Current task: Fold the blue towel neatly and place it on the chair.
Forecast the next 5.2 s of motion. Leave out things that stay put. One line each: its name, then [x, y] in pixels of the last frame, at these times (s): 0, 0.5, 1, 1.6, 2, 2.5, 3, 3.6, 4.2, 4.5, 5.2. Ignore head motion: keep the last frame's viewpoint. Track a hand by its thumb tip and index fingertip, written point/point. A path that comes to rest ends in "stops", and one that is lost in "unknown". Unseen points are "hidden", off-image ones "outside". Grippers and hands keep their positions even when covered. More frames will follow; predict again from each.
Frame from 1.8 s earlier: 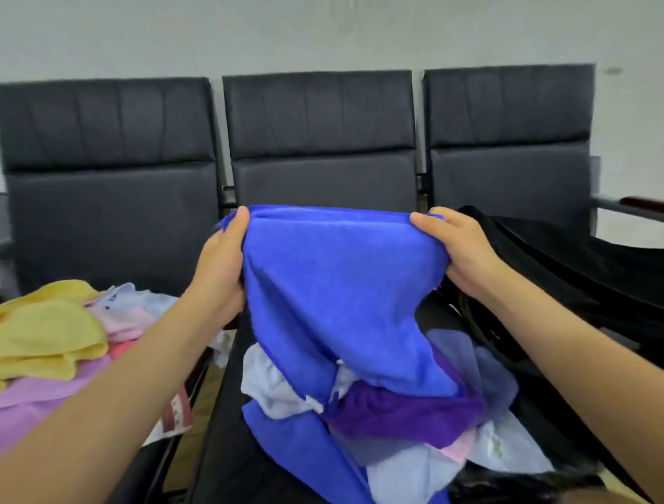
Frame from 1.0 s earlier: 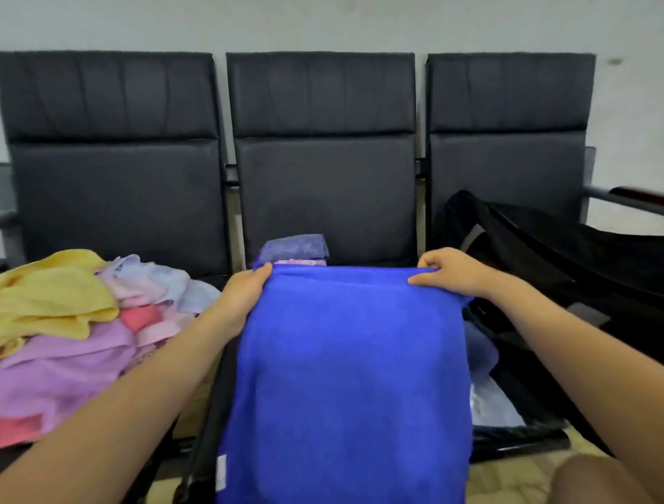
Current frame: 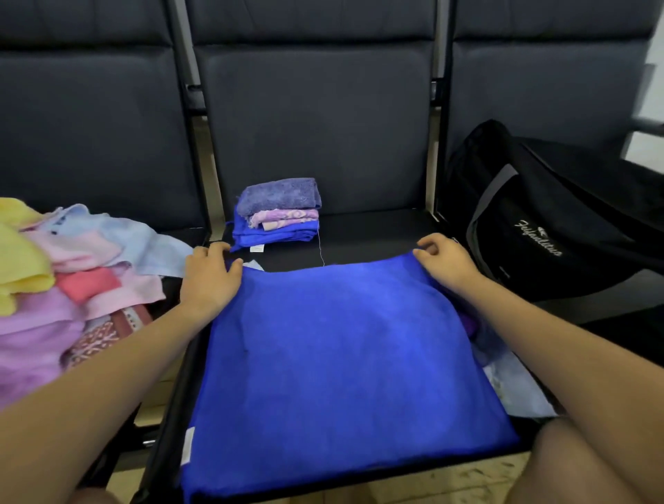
bright blue towel: [340, 369] [352, 379] [339, 355] [334, 347] [333, 338] [320, 324] [360, 289] [345, 368] [346, 329] [340, 313] [338, 320]
left hand: [237, 260]/[227, 249] [341, 379]/[332, 382] [340, 455]/[325, 437] [334, 425]/[319, 419] [317, 354]/[308, 377] [281, 339]/[265, 340] [229, 298]/[244, 319] [236, 354]/[228, 379] [228, 276]/[227, 301] [240, 265]/[237, 283] [194, 301]/[213, 288]
right hand: [415, 250]/[418, 247] [365, 339]/[385, 352] [375, 453]/[376, 433] [365, 374]/[374, 389] [338, 391]/[355, 368] [421, 294]/[407, 292] [502, 249]/[470, 246] [451, 338]/[496, 365] [442, 254]/[440, 276] [427, 254]/[445, 275] [427, 289]/[452, 304]

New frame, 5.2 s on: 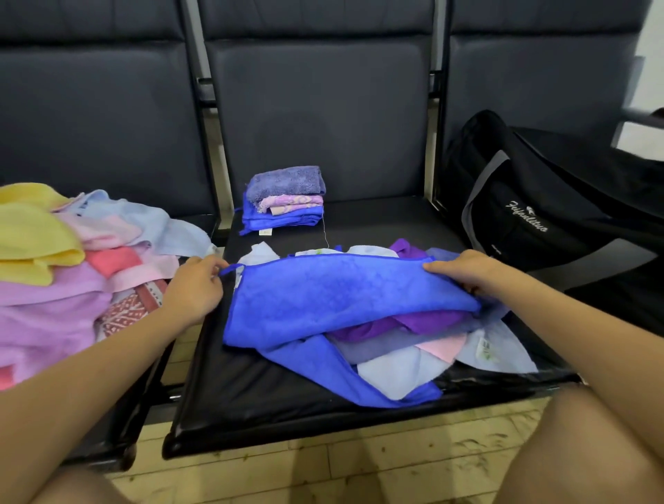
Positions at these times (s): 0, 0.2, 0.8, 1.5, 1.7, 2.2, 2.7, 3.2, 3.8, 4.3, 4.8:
bright blue towel: [342, 294] [342, 293] [348, 293] [351, 291] [350, 292] [338, 291] [312, 301] [325, 291] stops
left hand: [210, 277]/[227, 266] [225, 273]/[237, 265] [303, 295]/[310, 294] [327, 300]/[326, 289] [326, 301]/[325, 290] [306, 294]/[312, 286] [284, 280]/[296, 284] [313, 254]/[310, 267] [293, 278]/[286, 274] [281, 248]/[306, 259] [306, 258]/[313, 264]
right hand: [425, 266]/[447, 280] [430, 261]/[436, 270] [430, 271]/[446, 280] [447, 273]/[463, 278] [438, 283]/[462, 296] [430, 232]/[439, 248] [332, 267]/[330, 291] [365, 271]/[368, 279] [349, 261]/[345, 262] [327, 258]/[320, 263] [333, 273]/[343, 267]

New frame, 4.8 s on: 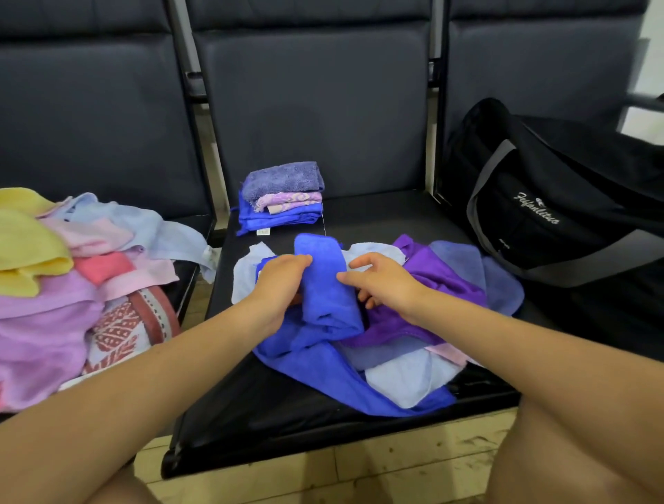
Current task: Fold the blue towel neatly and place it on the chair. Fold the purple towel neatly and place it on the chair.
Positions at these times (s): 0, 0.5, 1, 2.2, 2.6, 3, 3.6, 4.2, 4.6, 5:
bright blue towel: [324, 291] [287, 302] [307, 260] [279, 176] [278, 170] stops
purple towel: [420, 286] [420, 286] [420, 286] [420, 286] [420, 286] [420, 286] [402, 304] [407, 229] [397, 252] [401, 255]
left hand: [307, 258]/[314, 265] [259, 285]/[256, 295] [286, 263]/[304, 284] [248, 183]/[247, 174] [268, 189]/[271, 189] [284, 272]/[289, 276] [337, 284]/[323, 283] [297, 195]/[311, 211] [360, 210]/[369, 232] [368, 237]/[345, 271]
right hand: [336, 274]/[346, 266] [294, 285]/[321, 305] [310, 254]/[300, 247] [306, 165]/[314, 161] [349, 193]/[347, 192] [360, 248]/[360, 260] [415, 255]/[427, 260] [432, 85]/[405, 103] [386, 148]/[375, 157] [425, 151]/[416, 159]

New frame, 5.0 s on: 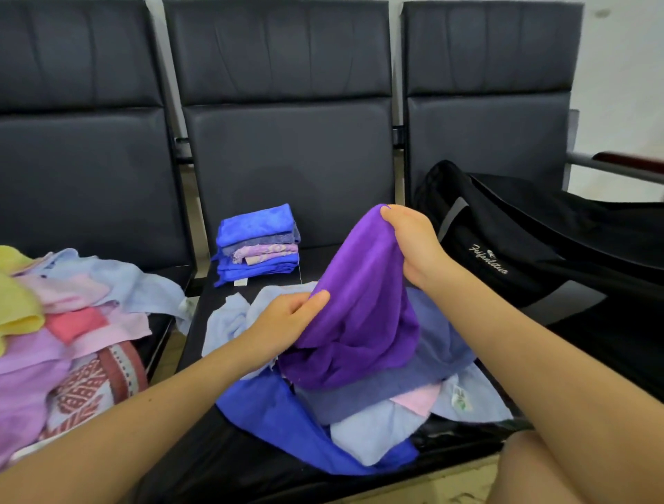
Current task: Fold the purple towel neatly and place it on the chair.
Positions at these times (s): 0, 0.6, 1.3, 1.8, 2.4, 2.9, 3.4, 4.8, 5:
purple towel: [358, 310] [347, 239] [336, 369] [331, 378] [329, 396] [330, 385] [329, 401] [311, 357] [317, 356]
left hand: [332, 291]/[312, 323] [250, 122]/[283, 138] [263, 262]/[266, 271] [246, 286]/[237, 290] [302, 321]/[298, 323] [370, 436]/[372, 405] [345, 449]/[331, 434] [276, 351]/[269, 364] [251, 350]/[240, 367]
right hand: [381, 212]/[373, 219] [414, 123]/[408, 130] [392, 243]/[393, 250] [383, 261]/[379, 267] [391, 297]/[394, 310] [423, 365]/[433, 361] [391, 406]/[410, 395] [373, 321]/[359, 319] [405, 305]/[392, 314]

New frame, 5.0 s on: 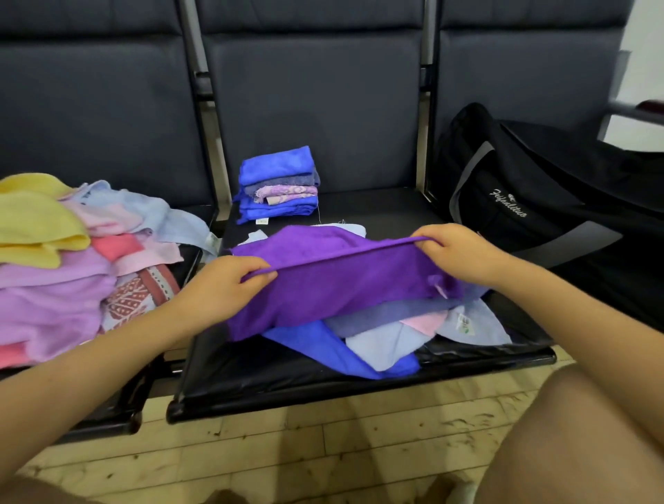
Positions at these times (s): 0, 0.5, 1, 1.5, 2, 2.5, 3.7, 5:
purple towel: [337, 281] [353, 275] [350, 314] [342, 275] [337, 279] [338, 279] [321, 284] [298, 289]
left hand: [278, 272]/[268, 286] [249, 254]/[269, 272] [274, 306]/[286, 329] [251, 234]/[248, 260] [247, 251]/[247, 256] [244, 277]/[229, 298] [267, 265]/[273, 260] [286, 254]/[298, 268]
right hand: [422, 241]/[408, 250] [464, 226]/[451, 226] [443, 277]/[470, 288] [415, 213]/[423, 233] [400, 240]/[409, 237] [405, 252]/[424, 262] [348, 231]/[345, 234] [314, 268]/[309, 269]

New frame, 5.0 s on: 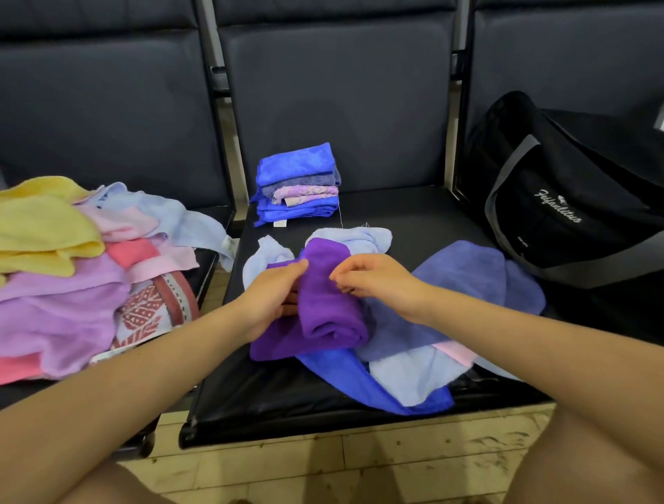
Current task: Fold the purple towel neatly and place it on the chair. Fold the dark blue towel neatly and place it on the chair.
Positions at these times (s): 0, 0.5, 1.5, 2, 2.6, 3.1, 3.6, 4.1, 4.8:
purple towel: [320, 303] [297, 294] [291, 242] [306, 170] [297, 153] stops
dark grayish-blue towel: [456, 286] [456, 286] [456, 286] [456, 286] [456, 286] [456, 286] [434, 303] [495, 194] hidden
left hand: [306, 262]/[318, 276] [266, 255]/[275, 265] [265, 200]/[284, 208] [276, 165]/[256, 151] [266, 156]/[263, 153] [324, 210]/[331, 219] [362, 290]/[351, 305] [336, 219]/[351, 254] [351, 172]/[362, 187]
right hand: [336, 279]/[331, 280] [316, 267]/[327, 268] [311, 238]/[307, 246] [339, 171]/[337, 166] [330, 142]/[337, 165] [392, 228]/[390, 239] [428, 265]/[441, 264] [445, 160]/[441, 175] [390, 199]/[370, 211]

